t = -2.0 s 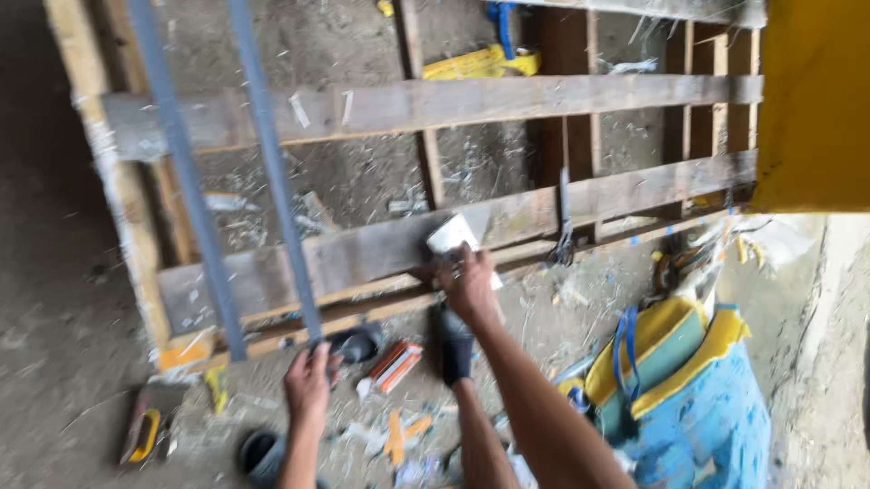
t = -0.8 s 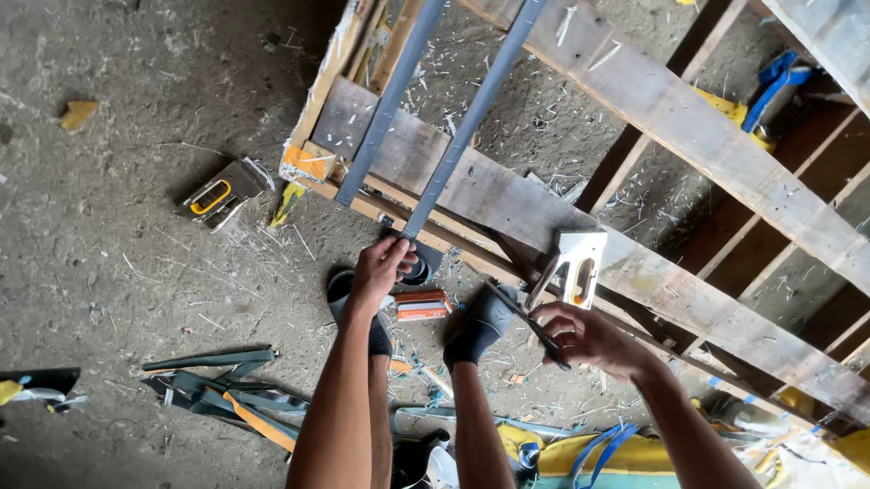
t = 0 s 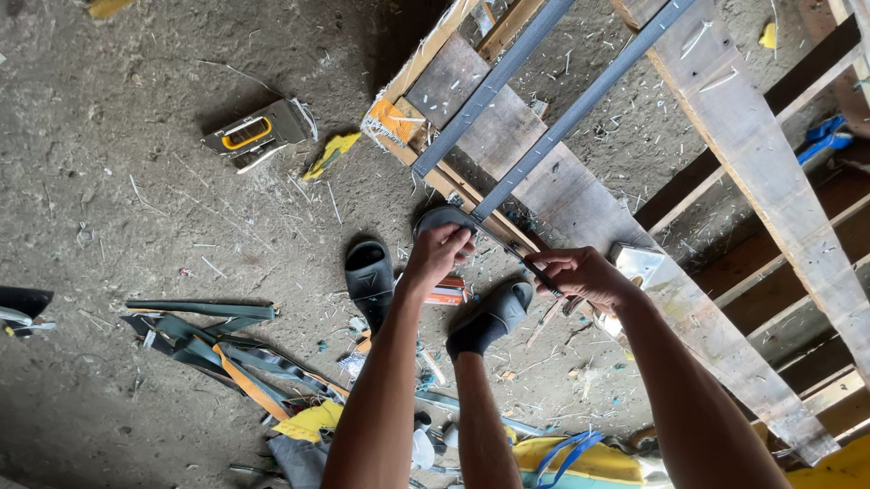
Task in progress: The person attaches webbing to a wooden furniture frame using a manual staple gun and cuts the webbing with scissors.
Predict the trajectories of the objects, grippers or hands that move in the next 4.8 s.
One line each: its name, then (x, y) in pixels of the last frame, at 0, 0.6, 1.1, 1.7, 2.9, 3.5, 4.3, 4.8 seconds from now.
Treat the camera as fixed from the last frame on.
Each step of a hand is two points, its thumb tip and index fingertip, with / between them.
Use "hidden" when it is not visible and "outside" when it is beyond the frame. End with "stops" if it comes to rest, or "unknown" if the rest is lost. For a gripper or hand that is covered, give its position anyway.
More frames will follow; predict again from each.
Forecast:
silver manual staple gun: (628, 276) (628, 276) (628, 276) (632, 271) (699, 205) (808, 51) outside outside
black-handled scissors: (530, 266) (704, 352) (724, 347) (724, 347) (724, 347) hidden hidden hidden
length of grey webbing: (466, 230) (458, 259) (566, 216) (601, 246) (709, 87) (732, 44) stops
left hand: (466, 232)/(473, 236) (457, 267)/(455, 261) (572, 218)/(568, 209) (610, 235)/(608, 223) outside outside outside outside
right hand: (541, 287)/(528, 256) (674, 358)/(685, 354) (649, 316)/(660, 310) (625, 289)/(643, 285) (710, 203)/(706, 198) (836, 31)/(801, 50) outside outside

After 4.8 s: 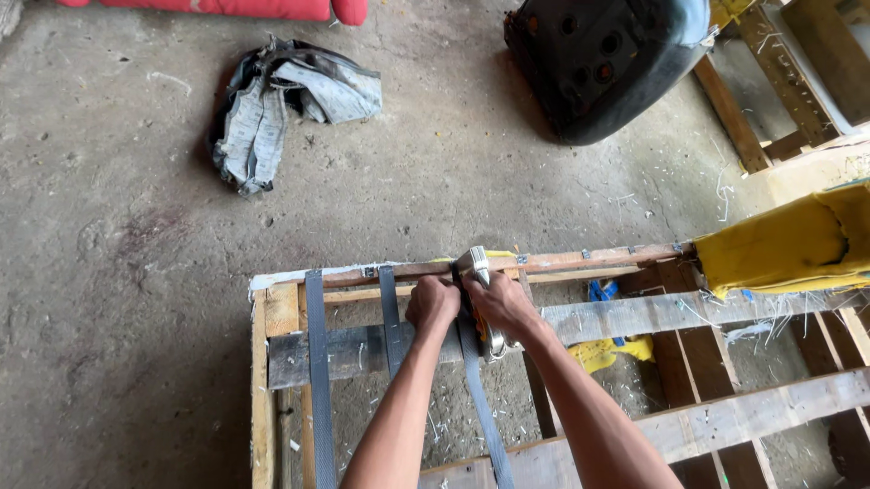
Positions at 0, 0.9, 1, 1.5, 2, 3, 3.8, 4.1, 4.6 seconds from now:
silver manual staple gun: (481, 296) (476, 293) (477, 297) (483, 288) (488, 298) (483, 301) (482, 302) (490, 302) (552, 401)
length of grey webbing: (476, 378) (475, 371) (474, 376) (478, 381) (481, 379) (486, 380) (499, 396) (501, 397) (487, 384)
left hand: (453, 290)/(446, 295) (444, 272)/(448, 290) (449, 280)/(447, 288) (452, 285)/(448, 292) (456, 292)/(448, 303) (458, 291)/(448, 298) (457, 300)/(456, 307) (458, 301)/(457, 307) (480, 347)/(491, 349)
right hand: (469, 278)/(482, 294) (460, 273)/(468, 284) (463, 278)/(475, 296) (473, 272)/(483, 296) (467, 279)/(486, 299) (469, 283)/(489, 308) (469, 286)/(483, 299) (477, 285)/(483, 307) (553, 380)/(545, 388)

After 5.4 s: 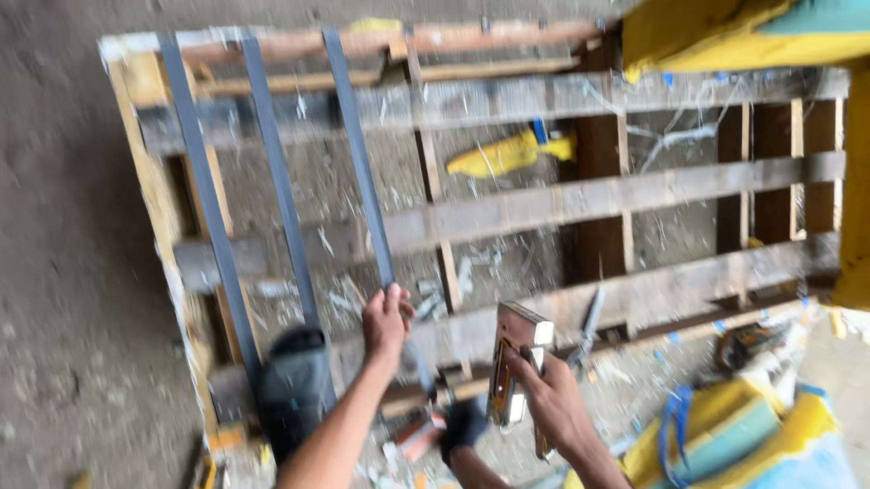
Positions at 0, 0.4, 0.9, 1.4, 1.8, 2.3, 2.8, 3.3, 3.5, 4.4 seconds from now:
silver manual staple gun: (518, 364) (557, 459) (516, 421) (460, 443) (460, 436) (444, 445) (444, 440) (439, 442) (437, 439) (444, 445)
length of grey webbing: (378, 244) (406, 278) (397, 247) (405, 255) (398, 238) (403, 254) (406, 256) (405, 254) (407, 253) (407, 265)
left hand: (393, 285)/(407, 298) (435, 372)/(449, 383) (438, 416)/(454, 425) (440, 419)/(453, 429) (432, 420)/(445, 430) (434, 421)/(447, 423) (436, 420)/(448, 421) (436, 418)/(447, 421) (442, 420)/(447, 416) (434, 409)/(450, 419)
right hand: (514, 357)/(519, 383) (552, 460)/(561, 456) (513, 433)/(518, 441) (454, 458)/(466, 454) (456, 455)/(463, 455) (440, 458)/(445, 460) (439, 456)/(443, 447) (437, 458)/(441, 451) (435, 453)/(437, 448) (438, 457)/(443, 444)

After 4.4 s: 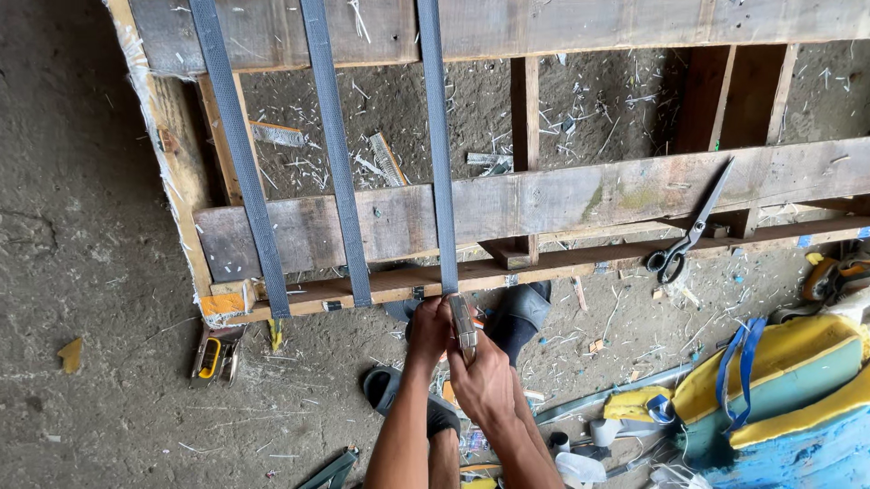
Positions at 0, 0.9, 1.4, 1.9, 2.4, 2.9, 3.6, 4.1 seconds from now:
silver manual staple gun: (464, 331) (464, 328) (465, 326) (461, 327) (459, 325) (466, 328) (456, 317) (457, 315)
length of grey webbing: (436, 109) (438, 117) (436, 118) (440, 128) (438, 129) (439, 126) (437, 115) (445, 104)
right hand: (455, 344)/(461, 331) (456, 339)/(460, 334) (458, 338)/(461, 335) (453, 343)/(458, 328) (451, 336)/(455, 305) (455, 340)/(461, 337) (449, 327)/(453, 329) (451, 327)/(453, 325)

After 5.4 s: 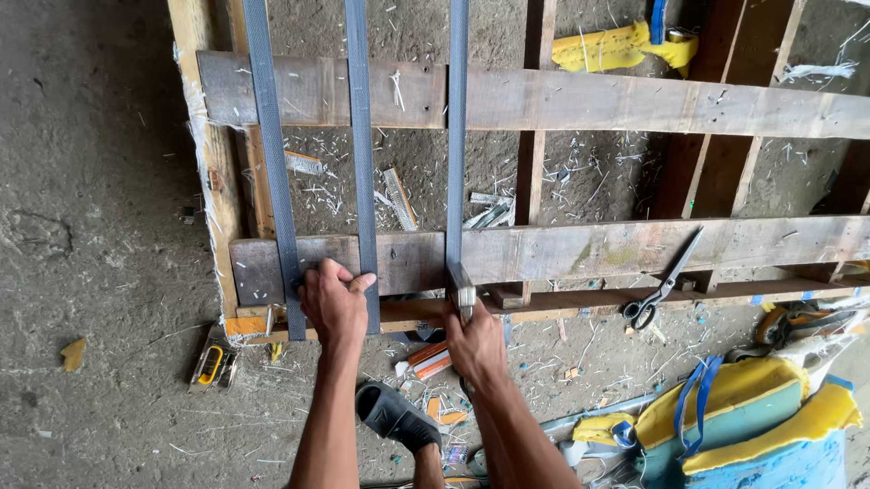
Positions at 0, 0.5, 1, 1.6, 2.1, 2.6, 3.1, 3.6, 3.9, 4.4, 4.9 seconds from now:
silver manual staple gun: (464, 296) (461, 292) (458, 269) (456, 155) (461, 120) (459, 119) outside outside outside (457, 109) (456, 135)
left hand: (373, 278)/(345, 280) (374, 275)/(346, 277) (368, 276)/(346, 279) (367, 278)/(343, 278) (357, 243)/(344, 242) (418, 28)/(405, 43) (412, 31)/(401, 51) stops
right hand: (455, 309)/(456, 321) (448, 299)/(455, 310) (443, 279)/(460, 299) (442, 160)/(452, 192) (443, 108)/(460, 144) (441, 96)/(454, 129) outside/(459, 10) outside outside (444, 113)/(452, 130) (434, 129)/(455, 154)

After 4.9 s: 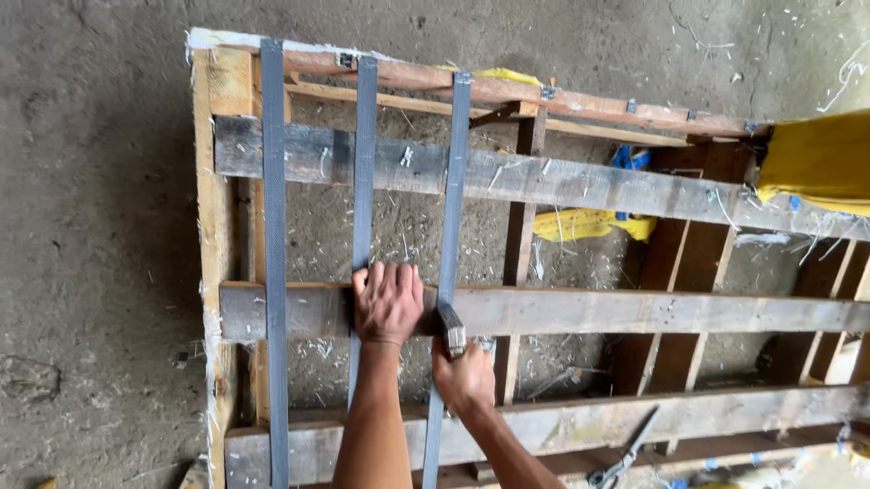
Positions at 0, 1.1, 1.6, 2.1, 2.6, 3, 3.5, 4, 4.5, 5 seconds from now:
silver manual staple gun: (453, 338) (469, 182) (469, 232) (484, 322) (448, 341) (466, 409) (449, 456) (547, 431) stops
black-handled scissors: (627, 455) (627, 455) (627, 455) (627, 455) (627, 455) (627, 455) (627, 455) (627, 455) (622, 431) (626, 415)
left hand: (414, 262)/(404, 274) (410, 266)/(401, 273) (411, 262)/(402, 268) (413, 260)/(403, 269) (412, 246)/(401, 258) (413, 241)/(402, 252) (419, 242)/(408, 253) (419, 455)/(415, 450) (417, 472)/(406, 473) (428, 472)/(430, 474)
right hand: (433, 337)/(451, 352) (451, 173)/(463, 198) (451, 216)/(461, 243) (468, 322)/(472, 329) (432, 351)/(440, 371) (446, 425)/(455, 442) (438, 476)/(441, 463) (528, 449)/(547, 439) (596, 460)/(611, 451) (598, 442)/(611, 438)

